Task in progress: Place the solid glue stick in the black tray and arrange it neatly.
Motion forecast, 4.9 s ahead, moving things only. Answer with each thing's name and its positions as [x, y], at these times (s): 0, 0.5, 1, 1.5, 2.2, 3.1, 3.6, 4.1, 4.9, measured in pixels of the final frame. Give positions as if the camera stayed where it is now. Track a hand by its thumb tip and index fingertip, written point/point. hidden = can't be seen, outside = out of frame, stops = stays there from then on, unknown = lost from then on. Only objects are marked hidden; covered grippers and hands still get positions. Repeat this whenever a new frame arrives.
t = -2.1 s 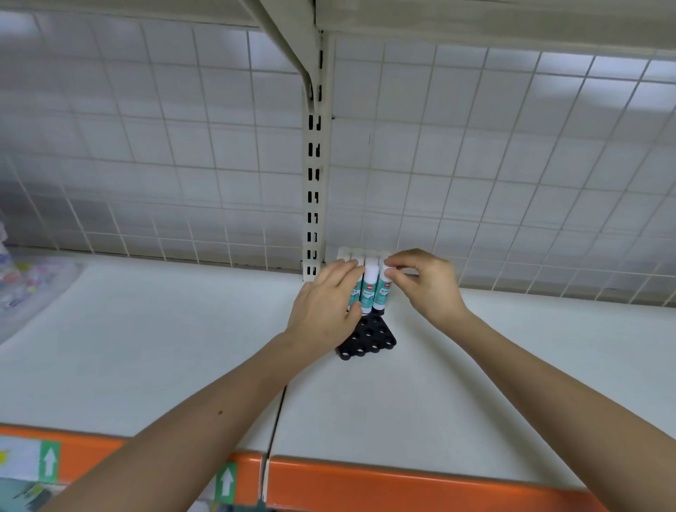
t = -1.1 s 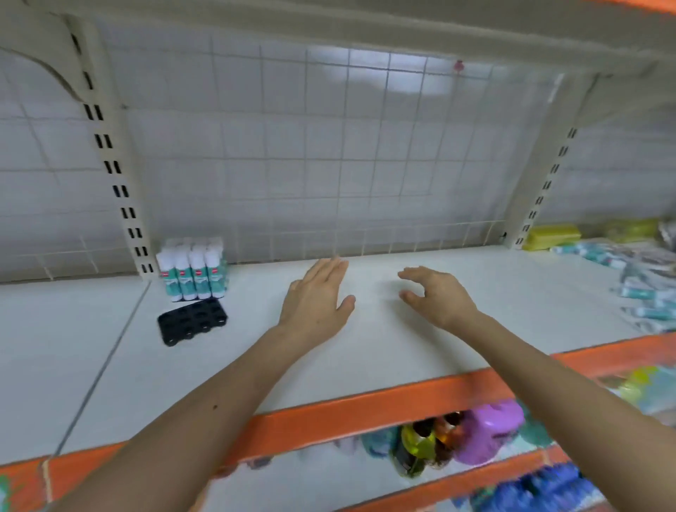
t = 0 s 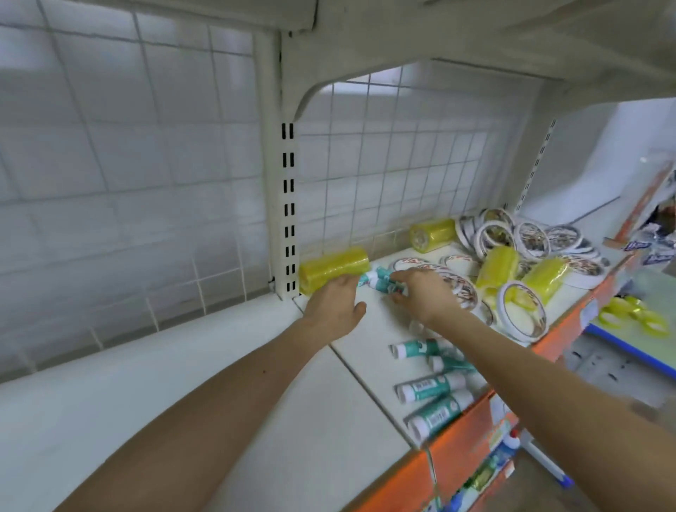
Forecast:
teal and white glue stick: hidden hidden [302, 333] outside hidden hidden hidden hidden hidden
teal and white glue stick: [384, 284] [384, 284] [318, 297] outside outside hidden hidden hidden hidden
left hand: [363, 300]/[358, 275] [353, 288]/[351, 283] [264, 339]/[268, 341] outside unknown
right hand: [394, 290]/[392, 274] [403, 287]/[394, 285] [325, 304]/[317, 294] [12, 467]/[9, 455] outside unknown

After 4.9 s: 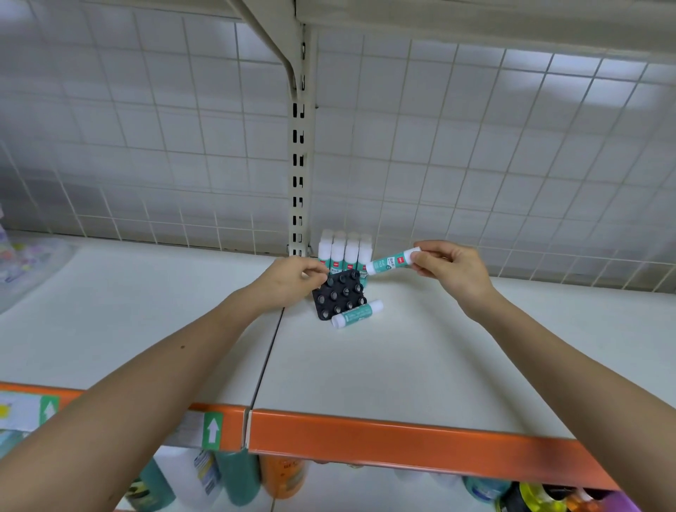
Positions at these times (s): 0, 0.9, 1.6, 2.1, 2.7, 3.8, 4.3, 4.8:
black plastic tray: [339, 295] [338, 308] stops
teal and white glue stick: [357, 314] [357, 314] [357, 314] [357, 314] [357, 314] [344, 294] [333, 278] [316, 276]
teal and white glue stick: [393, 262] [326, 271] [313, 274] stops
left hand: [325, 274]/[328, 275] [310, 313]/[306, 278] [307, 317]/[323, 303] [307, 320]/[325, 301] [321, 315]/[331, 296] [347, 306]/[349, 293] [327, 325]/[328, 304] [321, 314]/[325, 305]
right hand: [409, 253]/[410, 247] [335, 259]/[333, 245] [318, 253]/[315, 251] [320, 261]/[314, 251] [345, 271]/[332, 247] [366, 264]/[364, 259] [347, 256]/[343, 245] [331, 260]/[326, 252]

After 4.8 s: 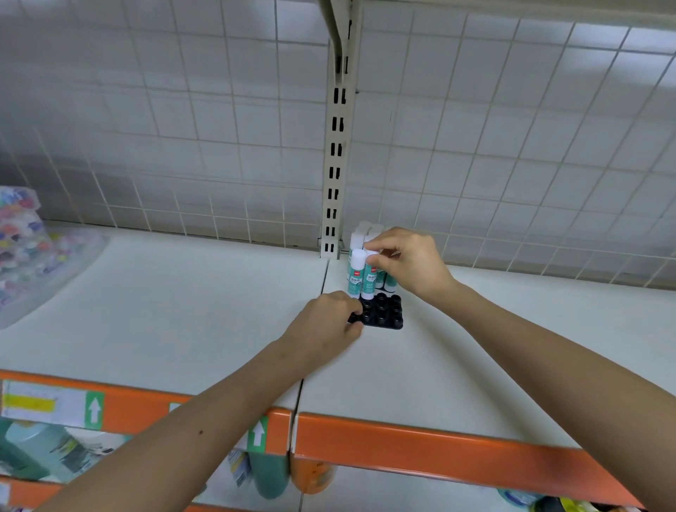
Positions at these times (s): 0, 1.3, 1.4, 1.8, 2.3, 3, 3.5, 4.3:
black plastic tray: [378, 311] [378, 311] [378, 311] [378, 311] [378, 311] [379, 294] [381, 287] [385, 286]
full tray of glue sticks: [375, 260] [378, 257] [379, 256] [383, 249] stops
left hand: [360, 312]/[362, 303] [357, 229]/[368, 226] [355, 229]/[371, 229] [364, 226]/[377, 226] [350, 240]/[355, 234] [368, 295]/[361, 268] [367, 287]/[354, 262] [593, 346]/[579, 307]
right hand: [370, 256]/[365, 247] [398, 261]/[400, 236] [400, 260]/[398, 237] [412, 248]/[406, 229] [405, 253]/[403, 228] [391, 299]/[388, 281] [391, 296]/[388, 270] [615, 356]/[606, 324]

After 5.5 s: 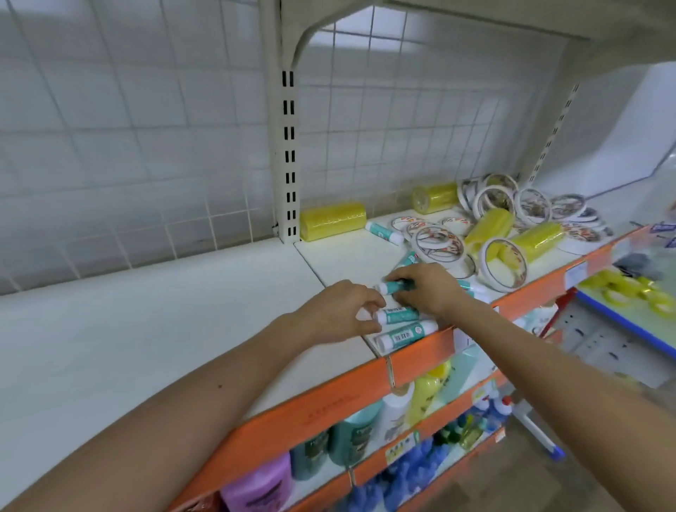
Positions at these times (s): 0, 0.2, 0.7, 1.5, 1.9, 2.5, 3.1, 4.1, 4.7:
teal and white glue stick: [399, 316] [397, 310] [223, 328] outside outside outside outside outside outside
teal and white glue stick: [397, 286] [389, 279] [259, 284] outside outside outside outside outside outside
left hand: [380, 321]/[385, 302] [373, 310]/[377, 298] [190, 331]/[201, 319] outside outside outside outside outside outside
right hand: [397, 291]/[386, 273] [393, 284]/[378, 274] [254, 295]/[243, 281] outside outside outside outside outside outside

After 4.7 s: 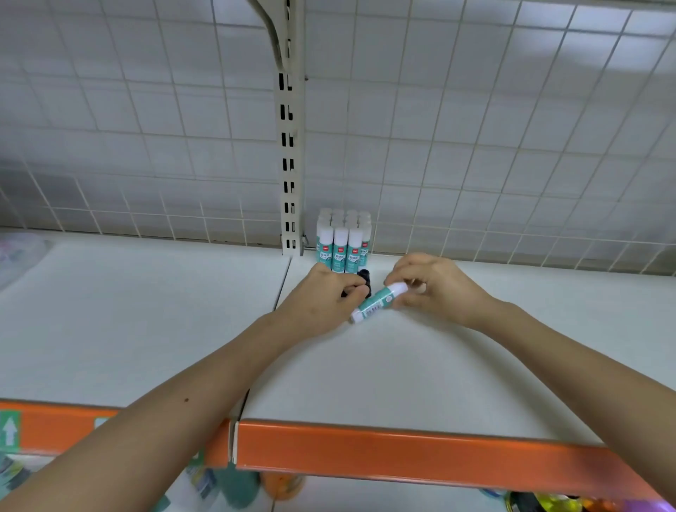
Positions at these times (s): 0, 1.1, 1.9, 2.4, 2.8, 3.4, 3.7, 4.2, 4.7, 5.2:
black plastic tray: [358, 283] [358, 283] [358, 283] [351, 289] [349, 287] [350, 287] [348, 288] [346, 286] [334, 285] [334, 285]
teal and white glue stick: [379, 302] [373, 251] [365, 253] stops
left hand: [363, 282]/[351, 299] [354, 293]/[352, 291] [337, 287]/[350, 279] [333, 289]/[346, 283] [333, 282]/[345, 274] [338, 292]/[345, 278] [333, 296]/[344, 281] [335, 297]/[339, 281] [382, 294]/[376, 281] outside/[671, 301]
right hand: [392, 301]/[386, 290] [369, 233]/[379, 226] [367, 266]/[376, 245] [360, 291]/[357, 281] [357, 290]/[356, 283] [361, 289]/[357, 283] [358, 290]/[355, 286] [356, 290]/[355, 284] [408, 279]/[407, 262] outside

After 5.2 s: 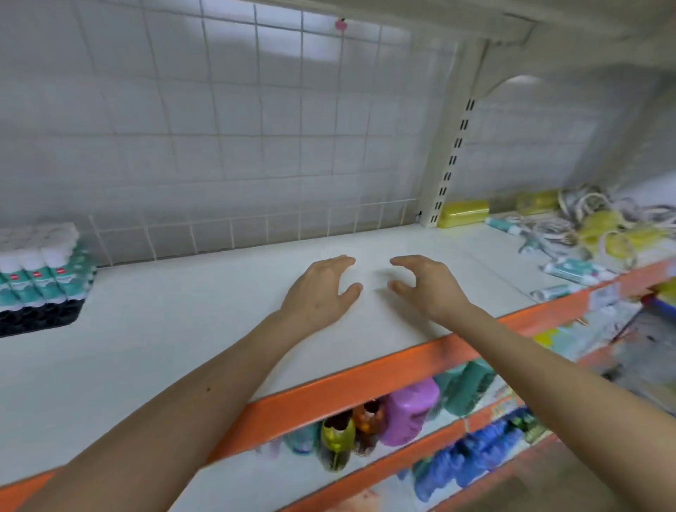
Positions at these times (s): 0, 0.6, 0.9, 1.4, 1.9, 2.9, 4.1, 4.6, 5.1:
teal and white glue stick: [556, 291] [556, 291] [563, 292] [564, 285] [469, 287] [96, 358] outside stops
teal and white glue stick: [568, 274] [568, 274] [567, 272] [553, 266] [467, 262] [177, 314] [2, 330] outside [5, 285]
left hand: [360, 280]/[354, 251] [536, 282]/[526, 267] [555, 289]/[537, 280] [551, 283]/[543, 280] [449, 285]/[443, 283] [80, 356]/[97, 345] outside outside outside/[5, 314]
right hand: [389, 279]/[389, 257] [567, 276]/[564, 258] [571, 273]/[569, 260] [556, 268]/[552, 268] [471, 263]/[459, 257] [165, 320]/[159, 311] [19, 309]/outside outside outside/[3, 244]

